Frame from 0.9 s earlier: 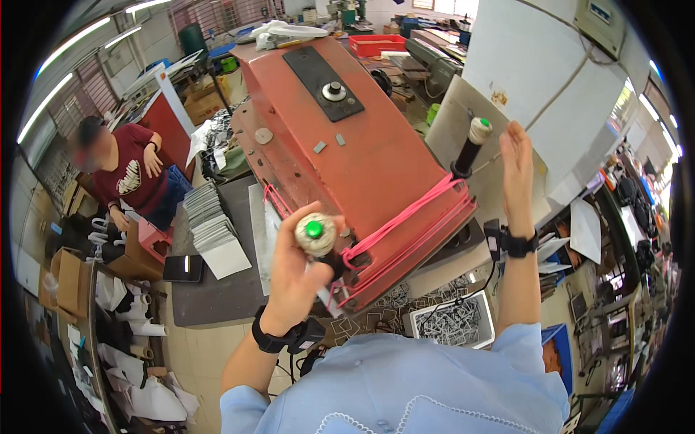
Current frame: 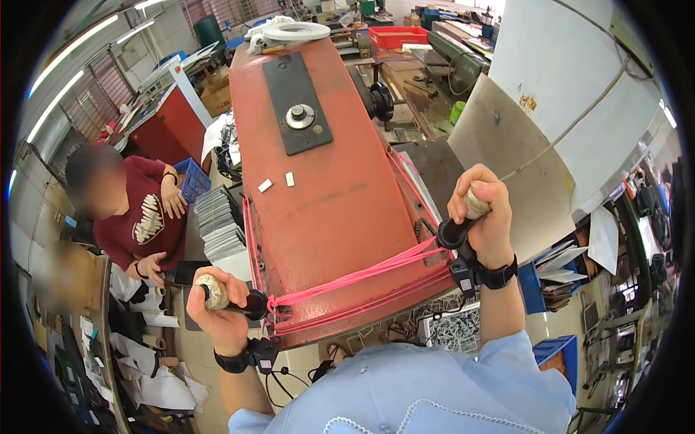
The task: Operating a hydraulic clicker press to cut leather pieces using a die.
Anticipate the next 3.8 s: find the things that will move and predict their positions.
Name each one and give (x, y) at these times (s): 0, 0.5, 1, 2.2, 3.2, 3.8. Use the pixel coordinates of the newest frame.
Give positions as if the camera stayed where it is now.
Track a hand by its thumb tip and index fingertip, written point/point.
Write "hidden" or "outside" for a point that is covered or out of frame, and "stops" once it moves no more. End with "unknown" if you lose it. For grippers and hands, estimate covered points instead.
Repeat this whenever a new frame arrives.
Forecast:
red clicker press swing head: (319, 191) (322, 192) (325, 199) (307, 194) (324, 198) (359, 190)
left hand: (189, 287)/(220, 278) (193, 284)/(230, 283) (181, 279)/(225, 281) (205, 270)/(240, 280) (193, 275)/(224, 279) (180, 270)/(207, 281)
right hand: (479, 183)/(459, 188) (480, 183)/(457, 185) (488, 184)/(458, 173) (495, 165)/(467, 152) (484, 176)/(457, 163) (459, 184)/(444, 178)

